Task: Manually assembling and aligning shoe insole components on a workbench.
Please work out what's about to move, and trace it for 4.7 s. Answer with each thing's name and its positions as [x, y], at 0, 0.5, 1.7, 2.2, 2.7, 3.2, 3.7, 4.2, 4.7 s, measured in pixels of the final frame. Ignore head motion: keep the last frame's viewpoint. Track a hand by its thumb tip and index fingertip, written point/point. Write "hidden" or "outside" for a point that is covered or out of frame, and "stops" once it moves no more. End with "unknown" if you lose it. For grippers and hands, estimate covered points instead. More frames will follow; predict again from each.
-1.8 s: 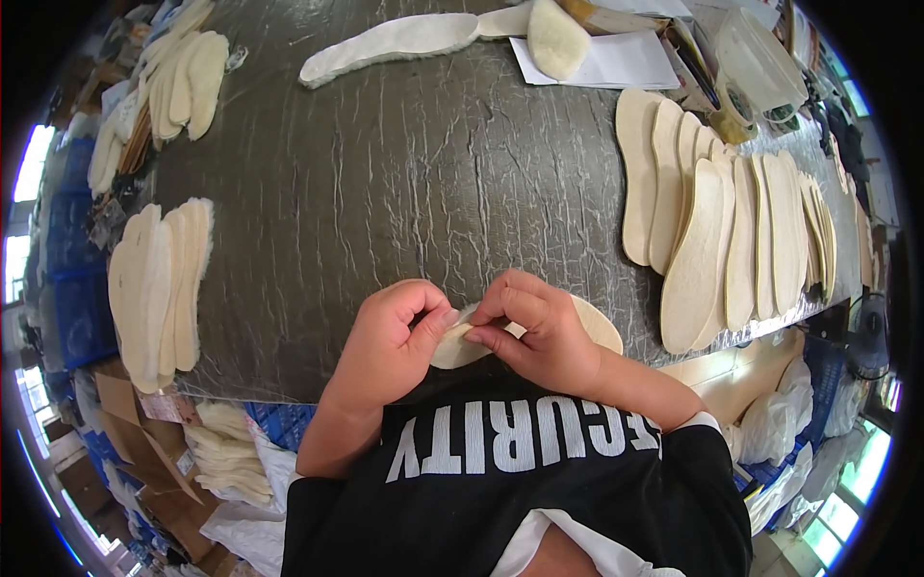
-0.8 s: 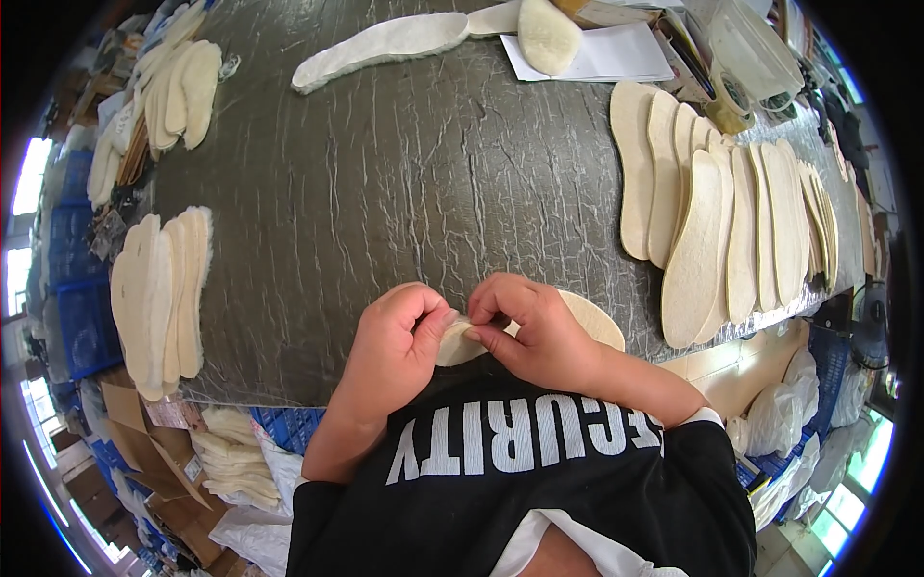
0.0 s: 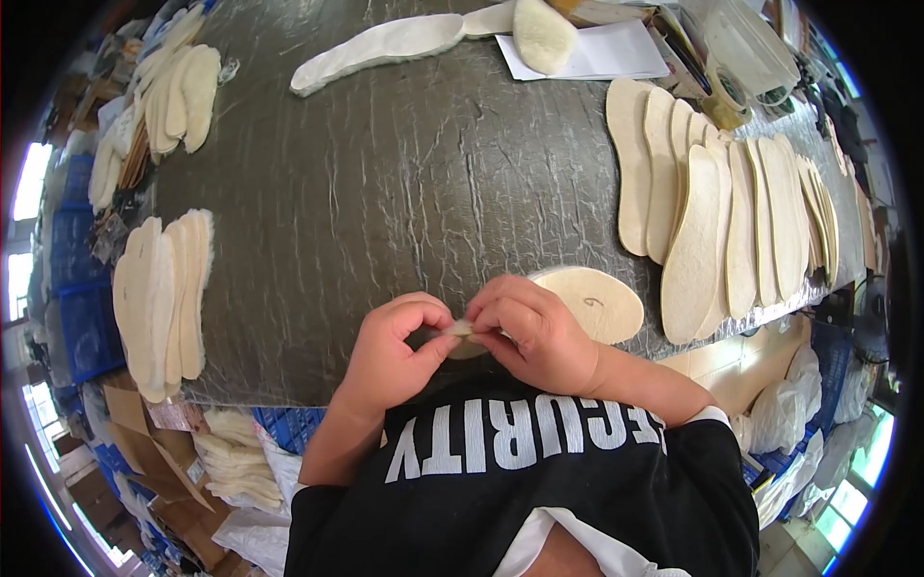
fleece-lined layered insole: [537, 309] [523, 285] [527, 287] [495, 274] [484, 290] [453, 299] [459, 318] [457, 332] [447, 309]
left hand: [455, 342]/[448, 332] [418, 325]/[412, 324] [423, 311]/[395, 284] [428, 278]/[427, 250] [399, 255]/[416, 241] [346, 274]/[366, 249] [355, 257]/[381, 257] [316, 260]/[345, 281] [329, 246]/[343, 280]
right hand: [477, 342]/[485, 327] [493, 333]/[482, 263] [488, 330]/[486, 322] [479, 312]/[494, 258] [481, 304]/[499, 263] [496, 333]/[508, 311] [482, 339]/[488, 309] [514, 369]/[500, 324] [505, 324]/[516, 311]

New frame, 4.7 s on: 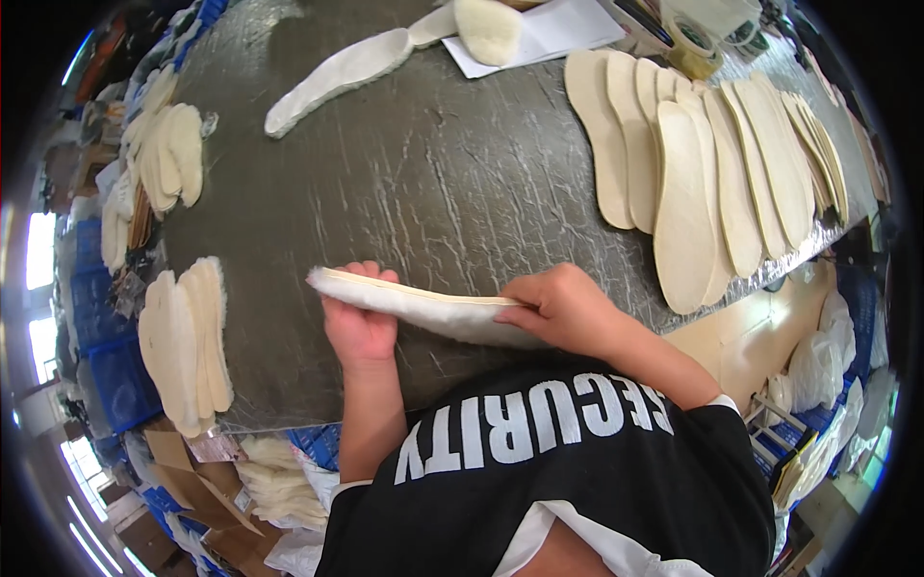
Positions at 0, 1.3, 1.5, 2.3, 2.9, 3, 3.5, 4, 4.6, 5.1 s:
fleece-lined layered insole: [440, 313] [490, 327] [491, 328] [497, 315] [482, 337] [482, 339] [469, 346] [489, 335] [471, 353] [456, 358]
left hand: [323, 272]/[341, 301] [416, 299]/[410, 307] [408, 298]/[403, 293] [426, 322]/[404, 302] [402, 316]/[395, 305] [401, 316]/[393, 304] [400, 316]/[392, 315] [427, 337]/[435, 332] [401, 341]/[388, 333] [369, 330]/[354, 328]
right hand: [498, 320]/[509, 305] [434, 290]/[430, 283] [431, 276]/[441, 282] [426, 244]/[444, 261] [471, 394]/[404, 300] [471, 388]/[408, 310] [470, 386]/[413, 332] [424, 308]/[407, 310] [447, 292]/[401, 344] [468, 428]/[423, 336]

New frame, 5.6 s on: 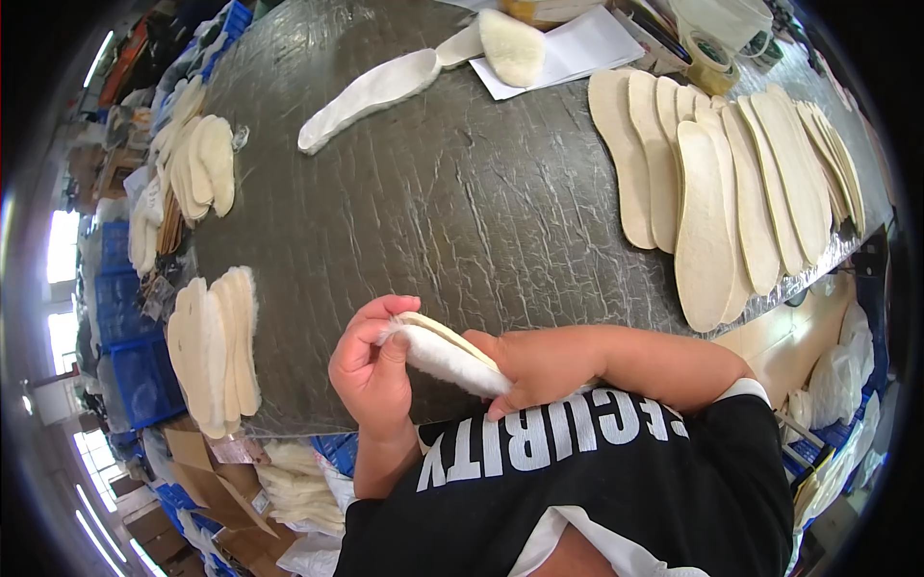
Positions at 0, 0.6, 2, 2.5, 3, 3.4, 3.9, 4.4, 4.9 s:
fleece-lined layered insole: [479, 369] [481, 378] [443, 398] [425, 406] [412, 435] [440, 414] [441, 431] [450, 318] [445, 340]
left hand: [401, 332]/[399, 330] [409, 349]/[397, 352] [451, 367]/[435, 369] [432, 372]/[400, 329] [497, 331]/[475, 336] [486, 313]/[464, 328] [487, 334]/[444, 304] [450, 304]/[441, 290] [469, 289]/[458, 285]
right hand: [490, 423]/[465, 363] [490, 423]/[461, 363] [520, 371]/[474, 357] [531, 316]/[502, 324] [539, 301]/[511, 294] [524, 304]/[496, 297] [503, 317]/[491, 260] [507, 266]/[506, 207] [501, 261]/[484, 210]

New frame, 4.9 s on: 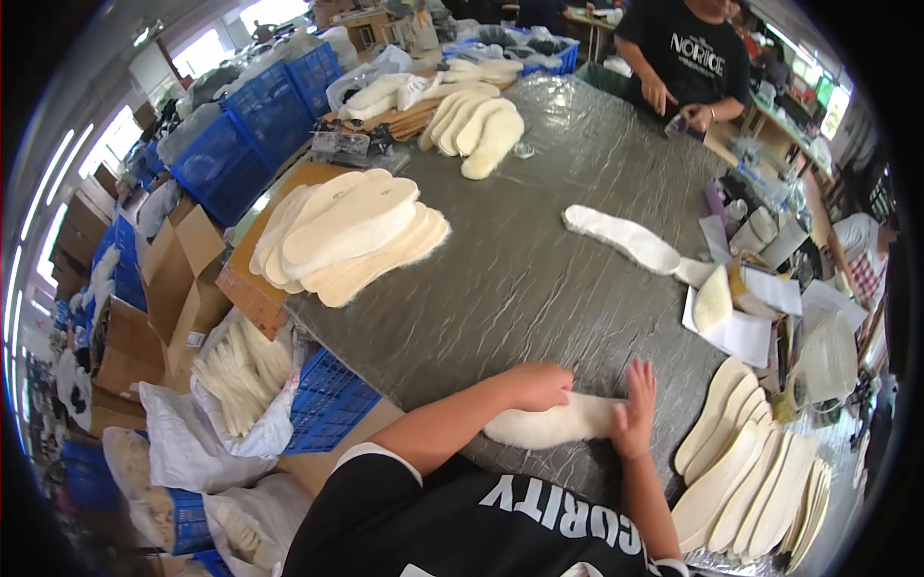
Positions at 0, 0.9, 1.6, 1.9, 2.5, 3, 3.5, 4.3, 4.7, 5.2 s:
fleece-lined layered insole: [566, 420] [364, 191] stops
beige felt insole: [720, 486] [720, 486] [710, 480] [701, 478] [559, 442] [559, 442] [559, 442] [555, 489] [514, 424] [519, 388]
white fleece insole: [622, 237] [622, 237] [622, 237] [622, 237] [622, 237] [610, 235] [565, 372] [572, 394] stops
left hand: [566, 404]/[558, 394] [590, 367]/[588, 365] [733, 420]/[728, 419] [703, 431]/[711, 424] [465, 342]/[472, 316] [580, 249]/[588, 238] [512, 369]/[522, 369] [511, 458]/[521, 432] [476, 464]/[499, 415] [497, 417]/[522, 371]
right hand: [597, 407]/[617, 371] [702, 490]/[720, 489] [727, 473]/[741, 463] [727, 474]/[735, 465] [701, 467]/[706, 465] [628, 447]/[635, 446] [627, 441]/[639, 436] [574, 497]/[585, 494] [615, 451]/[631, 429] [589, 446]/[585, 418]

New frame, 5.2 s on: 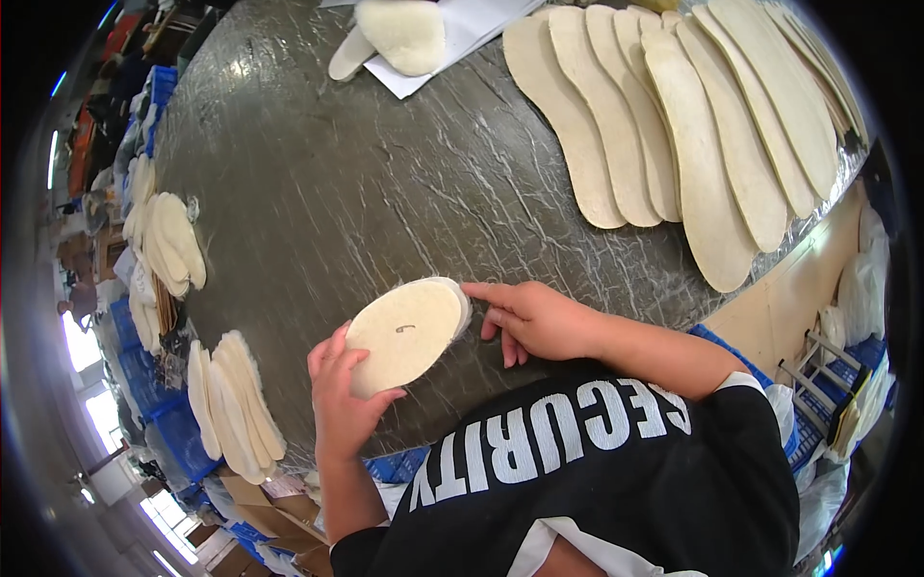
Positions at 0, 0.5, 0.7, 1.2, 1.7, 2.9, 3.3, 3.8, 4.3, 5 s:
beige felt insole: [396, 345] [398, 344] [398, 343] [403, 338] [431, 313] [443, 336] [444, 334] [448, 340] [445, 335] [463, 321]
left hand: [404, 396]/[362, 358] [405, 393]/[368, 353] [410, 391]/[367, 351] [409, 389]/[373, 346] [442, 367]/[405, 321] [398, 385]/[382, 377] [391, 378]/[377, 375] [374, 371]/[387, 369] [388, 385]/[383, 378] [384, 358]/[384, 368]
right hand: [494, 317]/[465, 291] [495, 320]/[463, 294] [494, 319]/[462, 294] [493, 318]/[464, 289] [522, 298]/[500, 263] [544, 345]/[474, 272] [547, 351]/[480, 267] [519, 359]/[462, 307] [536, 369]/[479, 263] [553, 351]/[500, 250]

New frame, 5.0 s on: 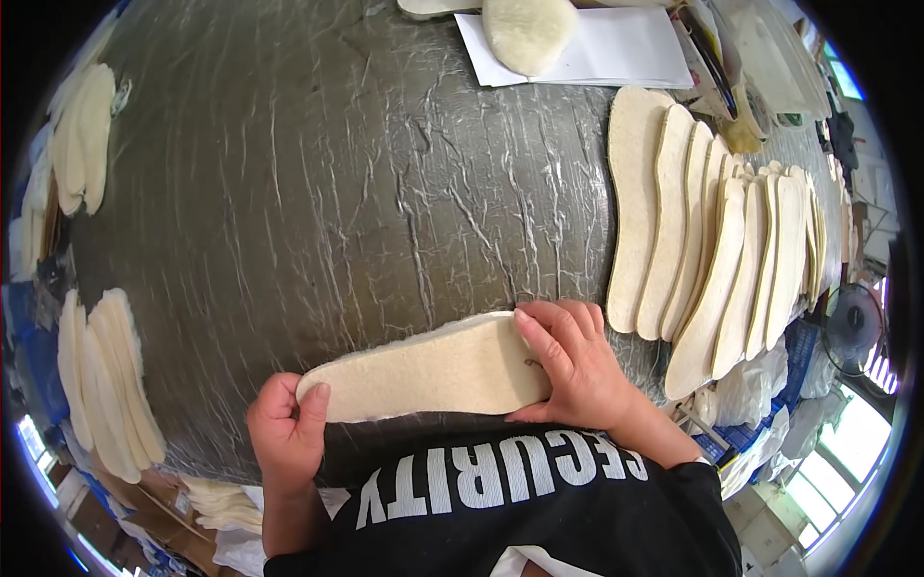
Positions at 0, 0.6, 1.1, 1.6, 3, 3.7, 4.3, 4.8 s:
beige felt insole: [439, 374] [437, 417] [418, 408] [428, 388] [440, 320] [441, 339] [466, 352] [467, 370]
left hand: [320, 389]/[314, 396] [292, 400]/[340, 415] [391, 441]/[394, 401] [355, 457]/[340, 392] [264, 293]/[326, 296] [322, 321]/[353, 312] [396, 358]/[387, 324] [342, 319]/[357, 318]
right hand: [516, 417]/[513, 314] [511, 427]/[498, 343] [509, 431]/[498, 349] [515, 427]/[497, 342] [539, 378]/[516, 283] [512, 387]/[513, 290] [419, 396]/[373, 328] [446, 384]/[405, 319]

